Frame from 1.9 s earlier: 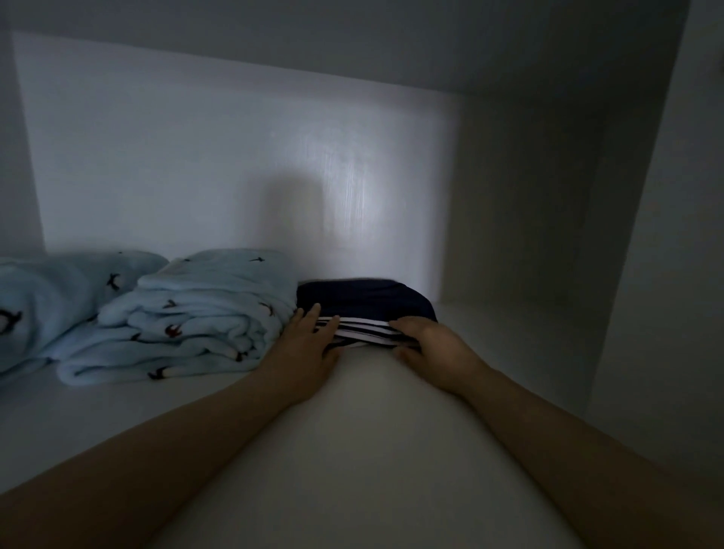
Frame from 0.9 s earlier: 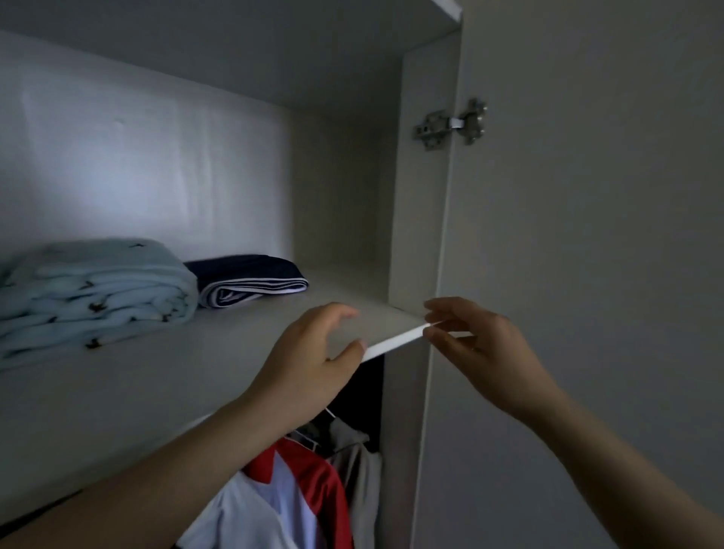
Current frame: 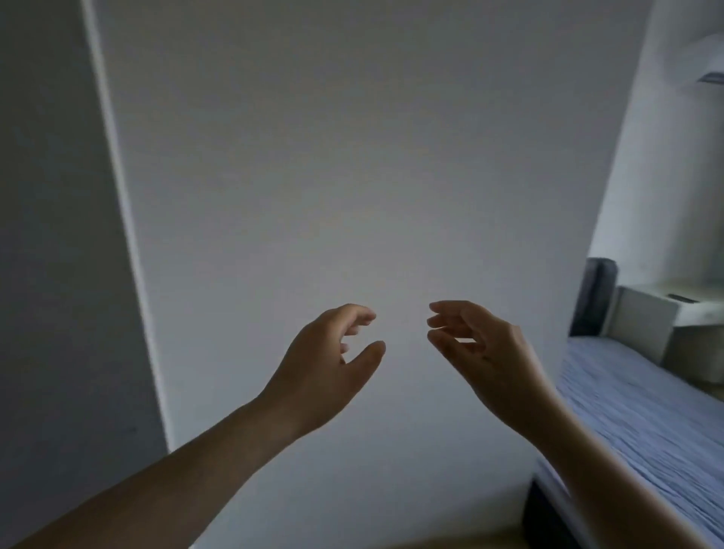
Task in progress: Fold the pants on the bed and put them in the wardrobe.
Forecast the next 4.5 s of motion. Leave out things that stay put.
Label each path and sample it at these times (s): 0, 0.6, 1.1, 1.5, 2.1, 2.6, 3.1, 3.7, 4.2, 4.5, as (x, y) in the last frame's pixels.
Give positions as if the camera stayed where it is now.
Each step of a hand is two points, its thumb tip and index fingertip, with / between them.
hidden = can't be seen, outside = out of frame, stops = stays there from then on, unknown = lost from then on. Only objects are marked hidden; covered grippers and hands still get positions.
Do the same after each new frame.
left hand: (381, 336)/(379, 310) (670, 356)/(669, 327) outside unknown
right hand: (431, 335)/(429, 308) outside outside unknown

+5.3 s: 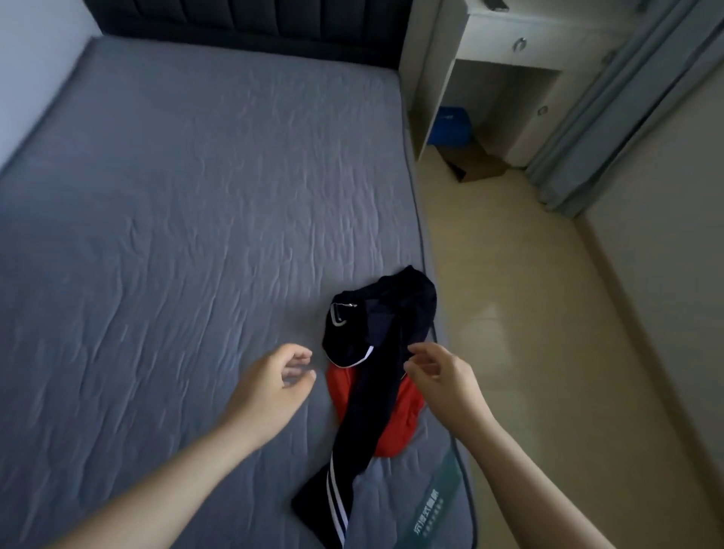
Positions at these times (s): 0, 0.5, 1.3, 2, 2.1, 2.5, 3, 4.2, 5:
navy track pants with white side stripes: (380, 351) (364, 340) (354, 348) (366, 368) (365, 369) (371, 363) (372, 347) (438, 103) (322, 307)
left hand: (313, 374)/(316, 359) (310, 365)/(311, 357) (307, 371)/(307, 367) (370, 397)/(356, 405) (370, 403)/(357, 405) (350, 334)/(343, 331) (324, 198)/(339, 186) (462, 167)/(354, 52) outside
right hand: (409, 364)/(407, 349) (367, 350)/(372, 340) (349, 369)/(351, 367) (371, 426)/(368, 428) (369, 424)/(367, 426) (388, 394)/(402, 392) (472, 291)/(476, 289) unknown

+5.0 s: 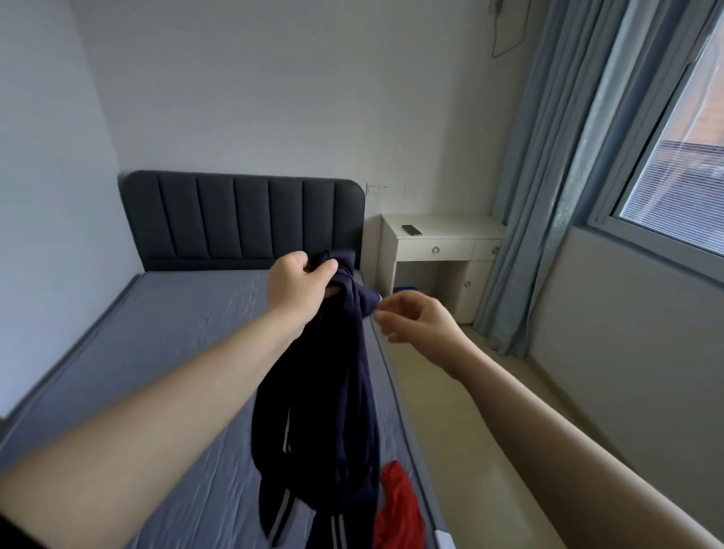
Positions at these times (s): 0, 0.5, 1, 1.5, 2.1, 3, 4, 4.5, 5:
navy track pants with white side stripes: (322, 396) (338, 358) (365, 387) (375, 372) (332, 408) (346, 307) (325, 266) (349, 275) (322, 289)
left hand: (331, 260)/(310, 281) (308, 229)/(305, 239) (340, 360)/(337, 329) (353, 352)/(358, 329) (354, 273)/(345, 283) (254, 161)/(249, 171) (253, 109)/(234, 140) (307, 137)/(321, 151) (294, 164)/(310, 158)
right hand: (375, 315)/(378, 309) (377, 319)/(379, 337) (382, 274)/(377, 293) (391, 262)/(389, 276) (368, 347)/(366, 329) (428, 169)/(434, 157) (404, 134)/(421, 150) (359, 144)/(361, 152) (342, 145)/(353, 142)

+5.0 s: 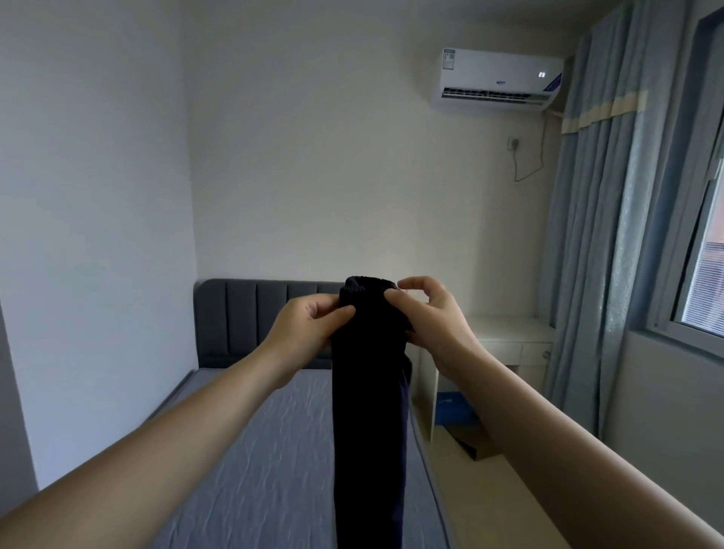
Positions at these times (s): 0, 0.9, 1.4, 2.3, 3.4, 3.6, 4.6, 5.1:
navy track pants with white side stripes: (371, 408) (362, 434) (352, 434) (355, 425) (338, 441) (327, 450) (335, 448) (325, 453)
left hand: (352, 305)/(363, 299) (362, 349)/(365, 319) (322, 342)/(337, 321) (318, 332)/(337, 313) (322, 319)/(307, 326) (326, 307)/(309, 317) (306, 288)/(290, 303) (307, 301)/(294, 312)
right hand: (388, 291)/(395, 285) (356, 316)/(373, 316) (376, 340)/(405, 344) (373, 315)/(390, 283) (358, 351)/(359, 344) (387, 391)/(390, 384) (389, 431)/(391, 457) (376, 445)/(372, 443)

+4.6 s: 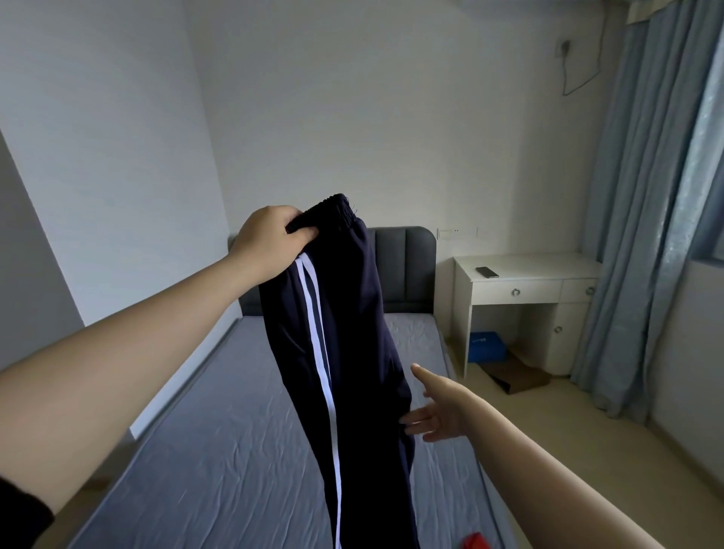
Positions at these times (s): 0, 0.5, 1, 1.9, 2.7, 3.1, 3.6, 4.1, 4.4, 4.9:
navy track pants with white side stripes: (348, 379) (345, 386) (375, 390) (597, 492) outside outside outside outside outside outside
left hand: (313, 225)/(298, 242) (315, 238)/(304, 251) (275, 273)/(261, 289) (547, 347)/(523, 366) (353, 466)/(341, 482) outside outside outside outside outside
right hand: (411, 366)/(415, 391) (398, 380)/(396, 378) (448, 369)/(447, 369) outside (501, 509)/(508, 519) (344, 548)/outside outside outside outside outside

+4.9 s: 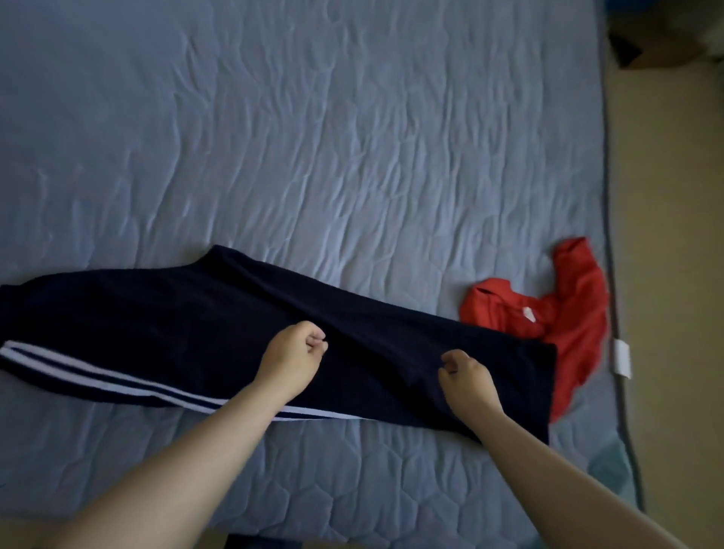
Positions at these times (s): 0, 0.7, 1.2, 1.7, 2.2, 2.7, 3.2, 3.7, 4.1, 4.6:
navy track pants with white side stripes: (260, 340) (358, 356) (363, 360) (351, 360) (358, 358) (405, 384) (365, 355) (352, 356) (360, 350) (393, 374)
left hand: (323, 339)/(324, 335) (494, 414)/(488, 396) (483, 428)/(480, 421) (485, 454)/(473, 445) (475, 371)/(475, 351) (480, 337)/(481, 325) (480, 430)/(485, 419) (438, 417)/(444, 416) (480, 364)/(476, 365) (478, 329)/(469, 330)
right hand: (444, 370)/(444, 357) (555, 456)/(555, 441) (565, 443)/(581, 473) (536, 450)/(546, 485) (575, 384)/(581, 383) (575, 370)/(573, 359) (530, 489)/(534, 475) (515, 503)/(522, 493) (610, 428)/(607, 447) (582, 386)/(586, 411)

